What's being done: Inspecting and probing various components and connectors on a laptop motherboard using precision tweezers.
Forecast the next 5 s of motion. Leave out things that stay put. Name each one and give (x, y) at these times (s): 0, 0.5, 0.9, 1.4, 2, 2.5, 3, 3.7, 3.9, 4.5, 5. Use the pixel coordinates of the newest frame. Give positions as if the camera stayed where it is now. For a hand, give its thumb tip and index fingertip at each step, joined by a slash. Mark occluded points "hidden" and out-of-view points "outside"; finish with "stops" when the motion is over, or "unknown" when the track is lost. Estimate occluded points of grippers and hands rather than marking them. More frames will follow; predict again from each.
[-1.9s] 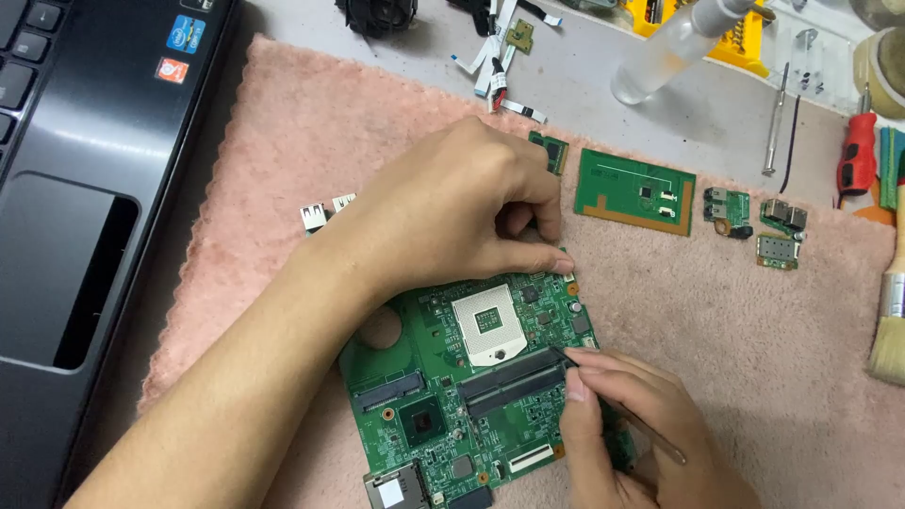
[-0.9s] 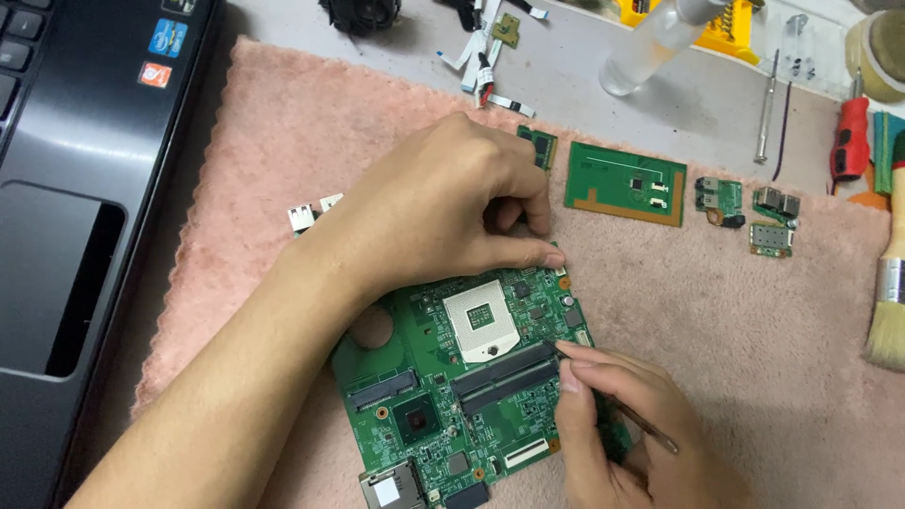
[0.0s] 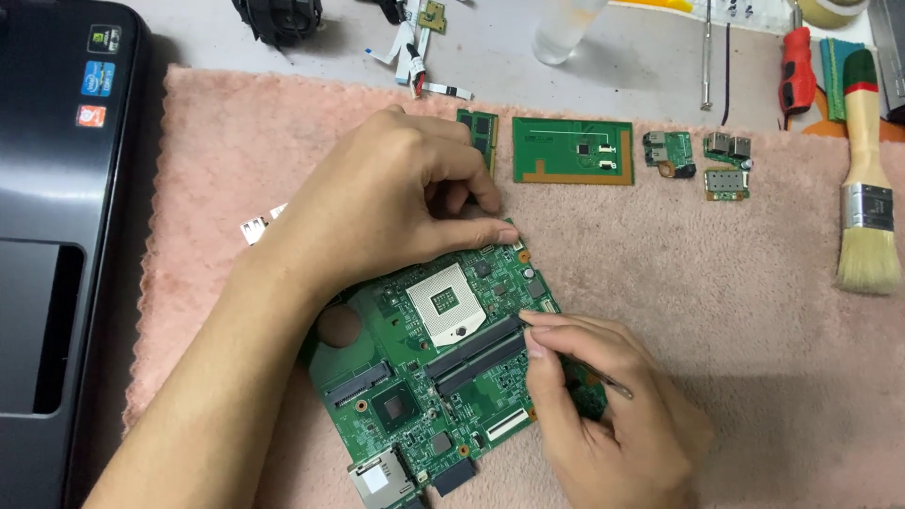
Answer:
metal precision tweezers: (583, 363) (582, 362) (583, 361) (583, 358) (584, 361) (661, 267) (595, 263) (595, 274) stops
right hand: (534, 332)/(537, 333) (539, 332)/(541, 333) (532, 332)/(538, 330) (537, 330)/(538, 330) (542, 328)/(539, 330) (607, 305)/(617, 275) (553, 291)/(559, 270) (549, 295)/(557, 283) stops

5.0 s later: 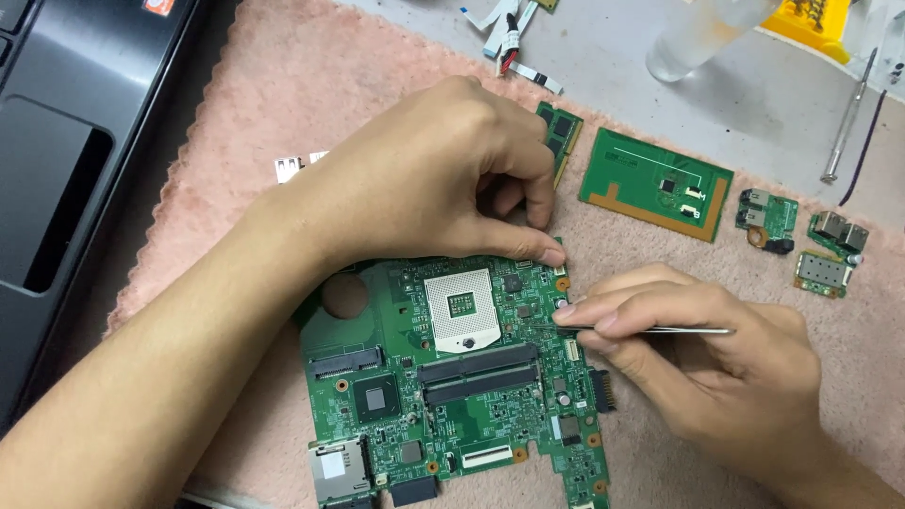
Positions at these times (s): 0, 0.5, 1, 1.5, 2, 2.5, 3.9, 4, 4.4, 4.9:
metal precision tweezers: (648, 329) (648, 332) (665, 407) (648, 434) (638, 437) (643, 428) stops
right hand: (583, 338)/(599, 323) (583, 335)/(598, 330) (594, 367)/(602, 368) (591, 377)/(576, 366) (585, 390)/(571, 364) (592, 368)/(577, 360) (600, 366)/(581, 351) (592, 361)/(577, 354) (596, 360)/(577, 354) (595, 352)/(577, 362)

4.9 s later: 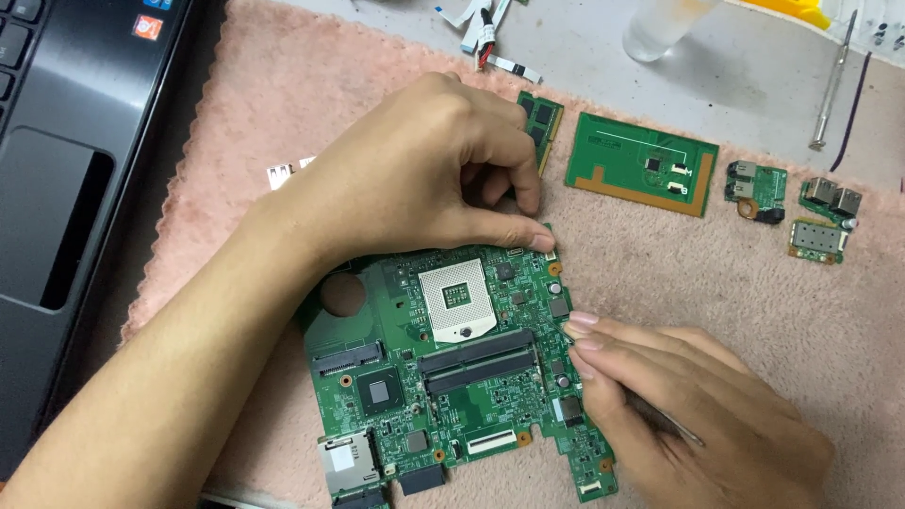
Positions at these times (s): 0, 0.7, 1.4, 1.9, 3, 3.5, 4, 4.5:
metal precision tweezers: (638, 400) (631, 399) (627, 399) (642, 399) (649, 306) (652, 301) stops
right hand: (589, 334)/(572, 344) (576, 336)/(563, 335) (575, 339)/(560, 340) (589, 335)/(573, 342) (597, 314)/(622, 302) (605, 313)/(632, 302) stops

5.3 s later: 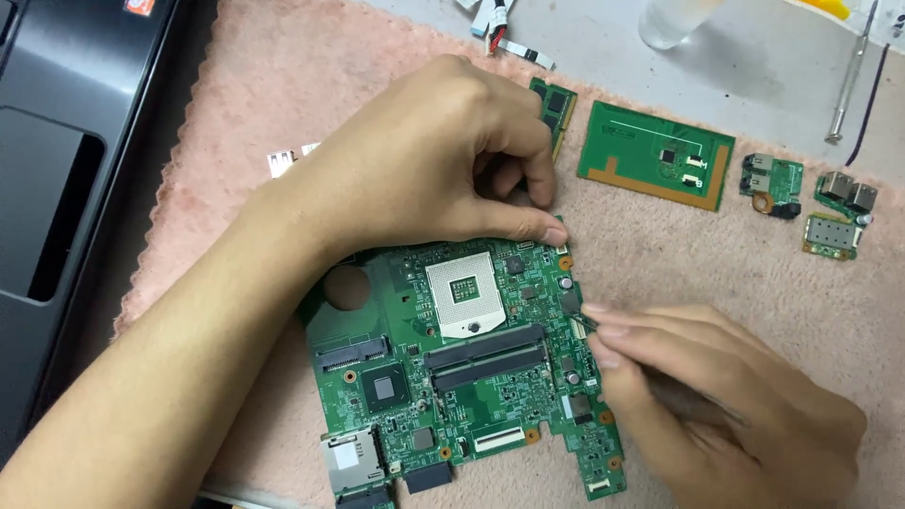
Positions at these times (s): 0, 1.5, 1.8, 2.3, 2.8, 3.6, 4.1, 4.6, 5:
metal precision tweezers: (663, 376) (650, 380) (650, 379) (651, 387) (643, 386) (643, 386) (653, 319) stops
right hand: (602, 340)/(598, 330) (596, 329)/(584, 335) (594, 332)/(585, 335) (588, 335)/(579, 339) (583, 337)/(573, 344) (585, 340)/(569, 336) (597, 320)/(624, 313) stops

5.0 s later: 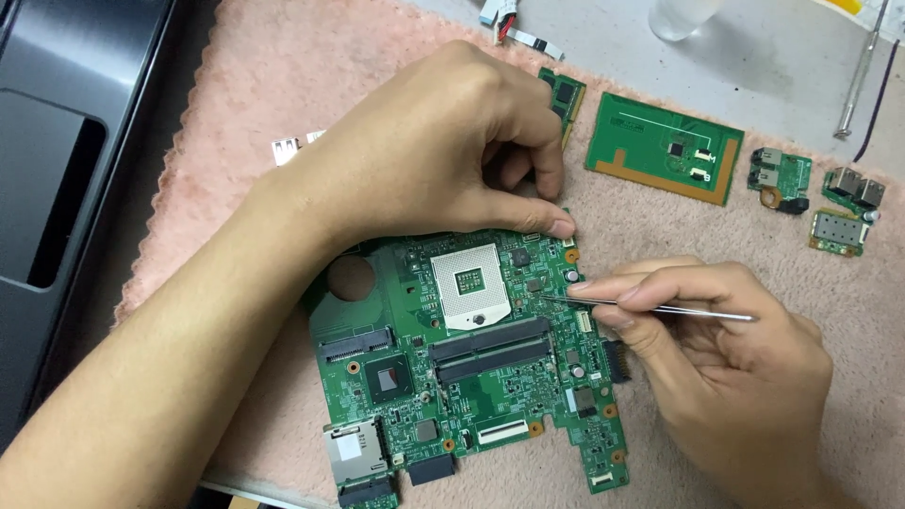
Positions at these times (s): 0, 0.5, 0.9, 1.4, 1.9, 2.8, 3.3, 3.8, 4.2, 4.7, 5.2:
metal precision tweezers: (656, 308) (687, 263) (689, 265) (670, 281) (659, 282) (651, 283) (645, 284) (644, 285) (645, 284) (646, 286) (652, 293)
left hand: (578, 240)/(541, 204) (577, 237)/(538, 203) (575, 237)/(529, 202) (569, 237)/(513, 183) (572, 241)/(503, 178) stops
right hand: (604, 308)/(626, 306) (631, 299)/(655, 266) (639, 278)/(662, 265) (624, 295)/(636, 287) (610, 291)/(622, 287) (608, 290)/(618, 289) (600, 293)/(615, 291) (598, 294)/(608, 290) (600, 293)/(612, 290) (596, 297)/(607, 290) (591, 301)/(602, 294)

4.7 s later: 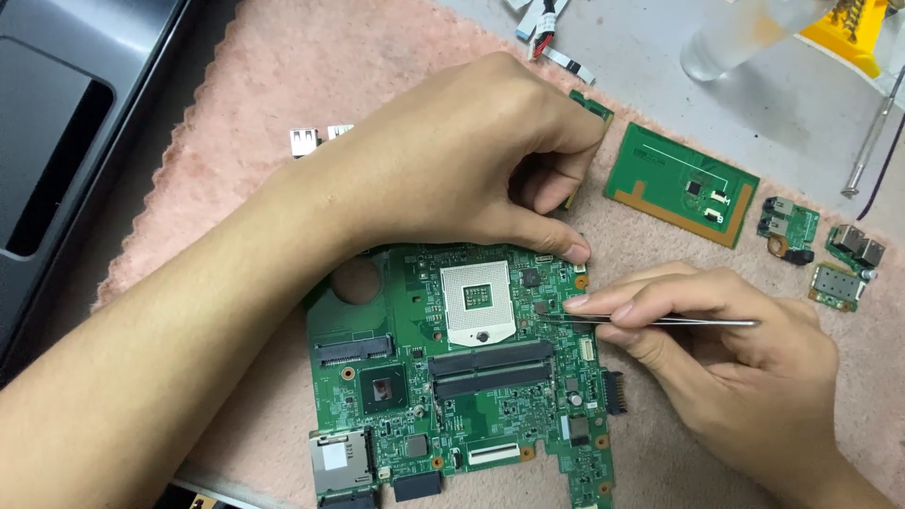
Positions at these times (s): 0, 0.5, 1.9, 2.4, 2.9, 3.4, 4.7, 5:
metal precision tweezers: (656, 321) (662, 328) (668, 331) (642, 333) (647, 322) (655, 316) (640, 353) (638, 359)
left hand: (591, 269)/(528, 197) (587, 264)/(527, 198) (587, 264)/(529, 195) (586, 263)/(530, 197) (598, 254)/(549, 188) (590, 268)/(538, 205) stops
right hand: (604, 325)/(617, 320) (599, 329)/(612, 324) (601, 327)/(614, 329) (597, 327)/(596, 329) (598, 333)/(595, 325) (608, 324)/(609, 325) (594, 354)/(588, 354) (597, 356)/(588, 362)

